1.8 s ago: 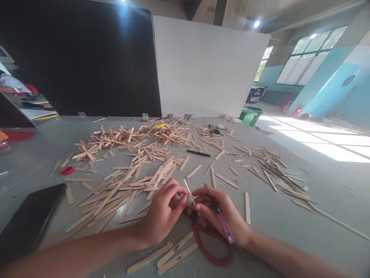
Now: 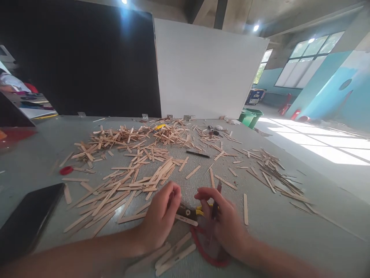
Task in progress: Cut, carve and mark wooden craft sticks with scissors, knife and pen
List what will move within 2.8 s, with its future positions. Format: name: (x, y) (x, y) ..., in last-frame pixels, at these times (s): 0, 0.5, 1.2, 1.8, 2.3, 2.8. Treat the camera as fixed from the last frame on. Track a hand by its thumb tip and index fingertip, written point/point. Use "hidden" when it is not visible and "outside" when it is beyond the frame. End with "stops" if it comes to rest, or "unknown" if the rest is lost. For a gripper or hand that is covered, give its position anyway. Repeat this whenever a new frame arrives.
notched wooden craft stick: (186, 219) (186, 219) (188, 219) (190, 217) (189, 190) (190, 184)
pink utility knife: (216, 207) (211, 223) stops
left hand: (181, 190)/(179, 203) (169, 216)/(171, 221) (169, 217)/(178, 220) (171, 211)/(181, 214) (178, 194)/(185, 196) (182, 188)/(185, 191)
right hand: (202, 203)/(196, 199) (201, 204)/(194, 204) (202, 204)/(196, 201) (201, 204)/(195, 204) (202, 205)/(195, 205) (200, 205)/(194, 208)

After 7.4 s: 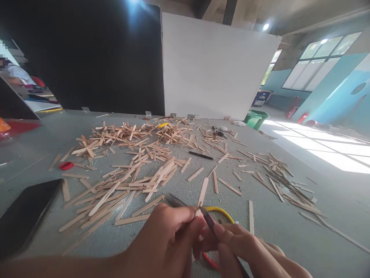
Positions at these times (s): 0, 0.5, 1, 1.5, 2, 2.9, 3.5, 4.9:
notched wooden craft stick: (202, 195) (204, 195) (200, 191) (210, 210) (212, 210) (207, 205) (209, 215) (189, 170)
pink utility knife: hidden hidden hidden (264, 237) (261, 235) (262, 233) (251, 236) (220, 203)
left hand: (216, 214)/(198, 248) (218, 219)/(200, 251) (210, 201)/(208, 226) (204, 217)/(214, 207) (199, 216)/(211, 218) (198, 196)/(196, 213) (207, 219)/(214, 229) (185, 179)/(189, 177)

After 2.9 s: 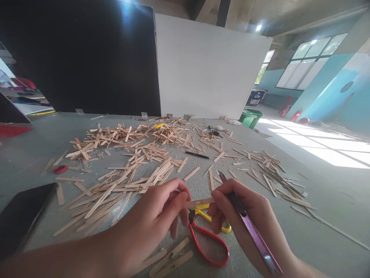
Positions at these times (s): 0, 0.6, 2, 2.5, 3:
notched wooden craft stick: (199, 203) (202, 212) (183, 170) (186, 171) (184, 167)
pink utility knife: (250, 226) (240, 230) (213, 200) stops
left hand: (191, 194)/(190, 211) (201, 216)/(207, 225) (179, 179)/(183, 176) (180, 180)/(183, 174) (177, 177)/(183, 173)
right hand: (209, 187)/(214, 209) (205, 195)/(207, 212) unknown

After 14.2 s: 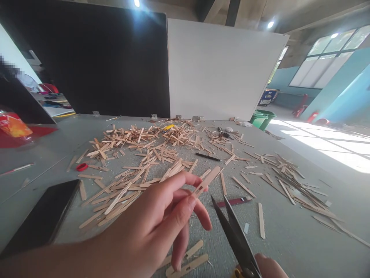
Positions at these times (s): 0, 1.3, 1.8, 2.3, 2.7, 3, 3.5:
notched wooden craft stick: (205, 184) (186, 155) (185, 155) (197, 226) (196, 239) (193, 241) hidden
scissors with red and yellow handles: hidden (234, 233) (234, 233) (226, 236) (223, 223) (237, 225) (246, 231)
left hand: (199, 194)/(203, 191) (179, 160)/(186, 160) (180, 159)/(181, 163) (185, 233)/(184, 240) (184, 240)/(180, 245) (177, 243)/(176, 243) unknown

